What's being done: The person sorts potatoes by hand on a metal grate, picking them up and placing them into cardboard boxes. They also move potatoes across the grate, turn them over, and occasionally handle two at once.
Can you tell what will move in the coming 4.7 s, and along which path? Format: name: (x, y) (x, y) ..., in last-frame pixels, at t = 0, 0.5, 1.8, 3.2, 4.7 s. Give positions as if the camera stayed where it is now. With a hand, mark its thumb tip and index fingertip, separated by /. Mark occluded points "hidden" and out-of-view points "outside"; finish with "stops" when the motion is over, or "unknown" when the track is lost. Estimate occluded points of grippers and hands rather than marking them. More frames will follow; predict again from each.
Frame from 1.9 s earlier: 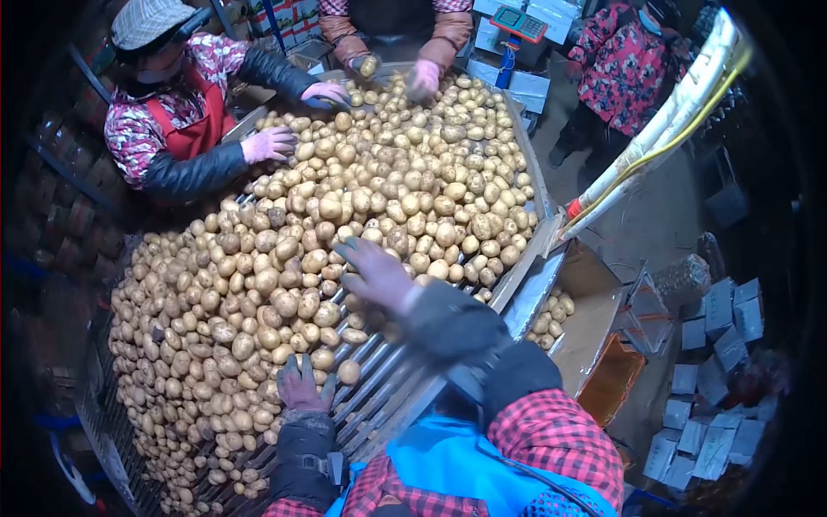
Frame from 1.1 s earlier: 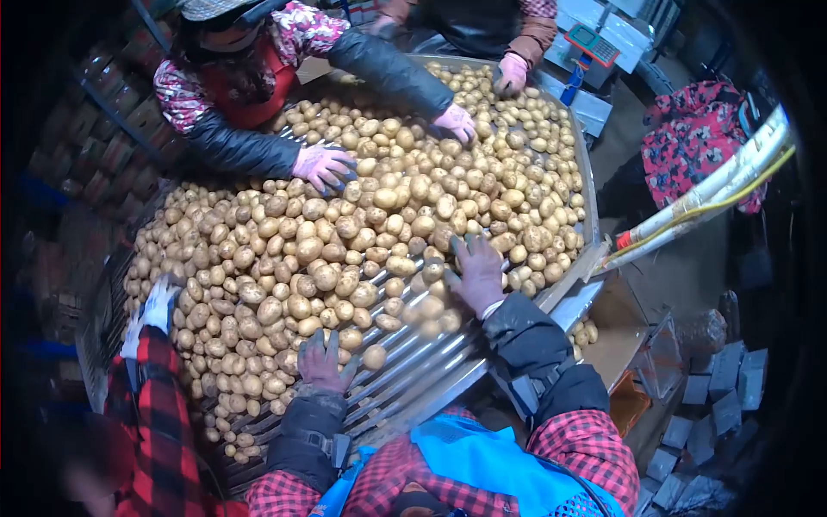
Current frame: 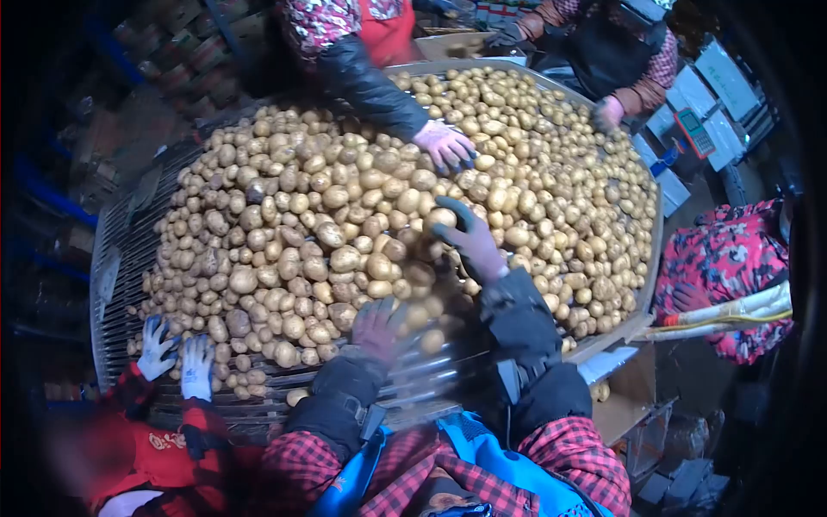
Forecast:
large pale oval potato: (441, 221) (528, 364) hidden hidden hidden
oval yellow potato: hidden hidden (487, 262) (531, 335) hidden
right hand: (437, 233)/(435, 207) (563, 342)/(531, 319) (489, 254)/(494, 234) (557, 324)/(529, 312) (467, 336)/(468, 313)

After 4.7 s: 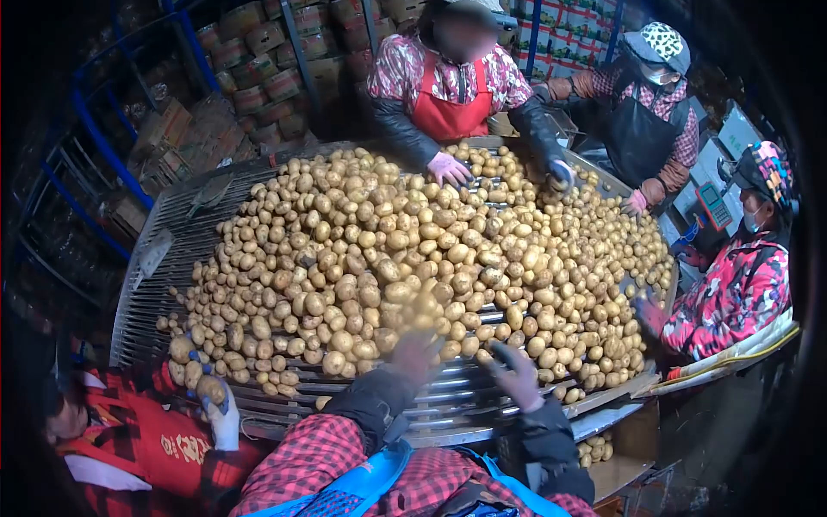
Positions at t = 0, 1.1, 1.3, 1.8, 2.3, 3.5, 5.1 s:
round yellow potato: hidden hidden hidden (437, 251) (524, 341) (556, 384) hidden
right hand: (493, 365)/(496, 347) (429, 258)/(425, 246) (424, 256)/(423, 245) (439, 269)/(442, 257) (532, 333)/(522, 319) (547, 371)/(545, 353) outside

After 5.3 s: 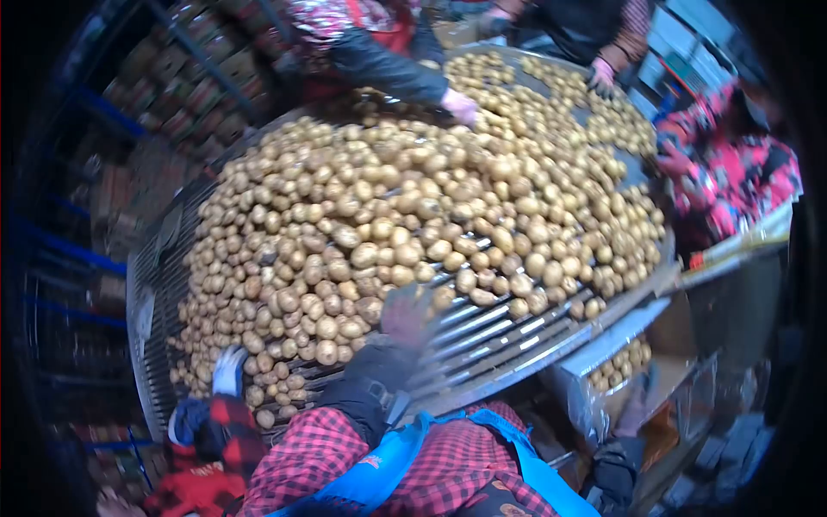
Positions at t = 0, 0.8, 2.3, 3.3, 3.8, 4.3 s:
pale yellow potato: hidden hidden hidden hidden (488, 191) (567, 363)
small yellow potato: hidden hidden hidden (475, 184) (522, 270) (571, 389)
right hand: (636, 387)/(648, 373) (449, 185)/(450, 155) (407, 186)/(406, 174) (471, 185)/(491, 169) (481, 205)/(484, 180) (579, 378)/(572, 319)

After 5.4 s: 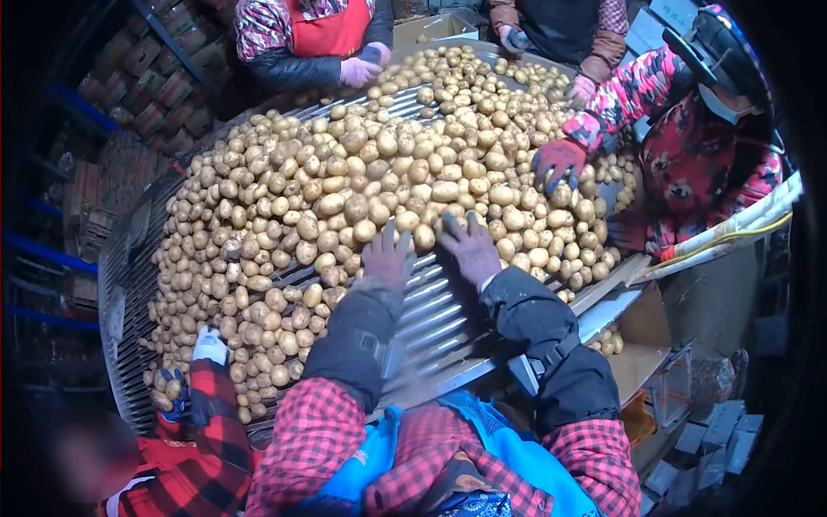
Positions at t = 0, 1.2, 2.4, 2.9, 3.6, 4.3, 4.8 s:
left hand: (414, 261)/(407, 234) (451, 325)/(452, 302) (339, 290)/(312, 256) (292, 379)/(242, 355) (269, 321)/(247, 293) (276, 325)/(273, 306) (243, 320)/(238, 309)
right hand: (461, 252)/(446, 235) (516, 321)/(496, 302) (492, 337)/(499, 318) (491, 335)/(497, 318) stops

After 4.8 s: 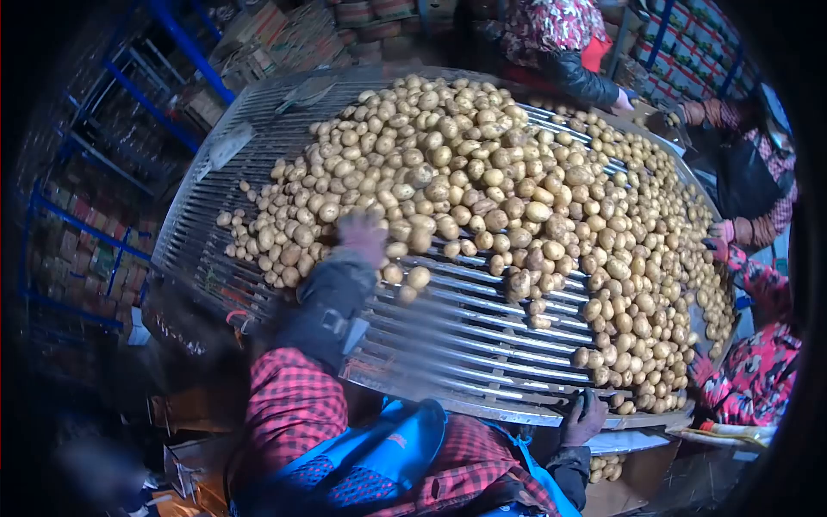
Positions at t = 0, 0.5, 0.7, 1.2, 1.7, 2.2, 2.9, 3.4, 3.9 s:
oblong yellow potato: hidden hidden (432, 250) (435, 242) (465, 289) (485, 327) (596, 402) (626, 476) hidden
round pale potato: (417, 278) (417, 278) (417, 278) (417, 278) (528, 339) (605, 420) (677, 507) hidden hidden
left hand: (385, 244)/(387, 232) (431, 253)/(416, 219) (443, 288)/(439, 254) (444, 252)/(441, 234) (463, 297)/(467, 276) (504, 333)/(501, 298) (537, 28)/(559, 21) (527, 387)/(550, 367) (416, 253)/(423, 238)
right hand: (582, 399)/(589, 390) (582, 399)/(589, 390) (582, 399)/(589, 391) (569, 365)/(566, 354) (505, 295)/(479, 297) (486, 311)/(478, 296) (592, 422)/(592, 391) (609, 480)/(637, 483) (529, 377)/(545, 350)

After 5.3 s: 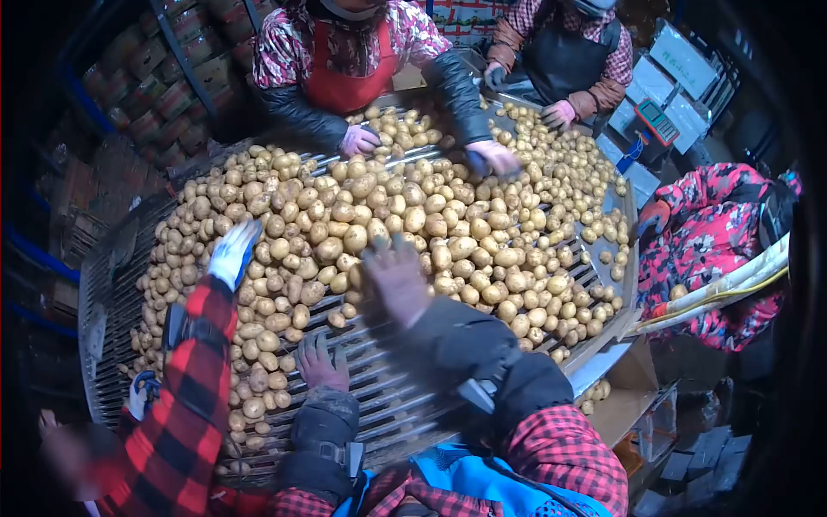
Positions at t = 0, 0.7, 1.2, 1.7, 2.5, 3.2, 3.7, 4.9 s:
large tan potato: hidden hidden (437, 276) (511, 371) (624, 425) hidden hidden hidden
left hand: (338, 350)/(320, 334) (340, 353)/(322, 336) (341, 352)/(321, 335) (338, 346)/(320, 332) (388, 355)/(381, 338) (397, 364)/(388, 346) (398, 366)/(389, 348) (356, 373)/(351, 350)
right hand: (379, 274)/(369, 253) (438, 315)/(441, 301) (436, 281)/(426, 261) (492, 383)/(501, 360) (630, 431)/(632, 419) (487, 327)/(505, 299) (471, 292)/(479, 260) (456, 206)/(449, 191)

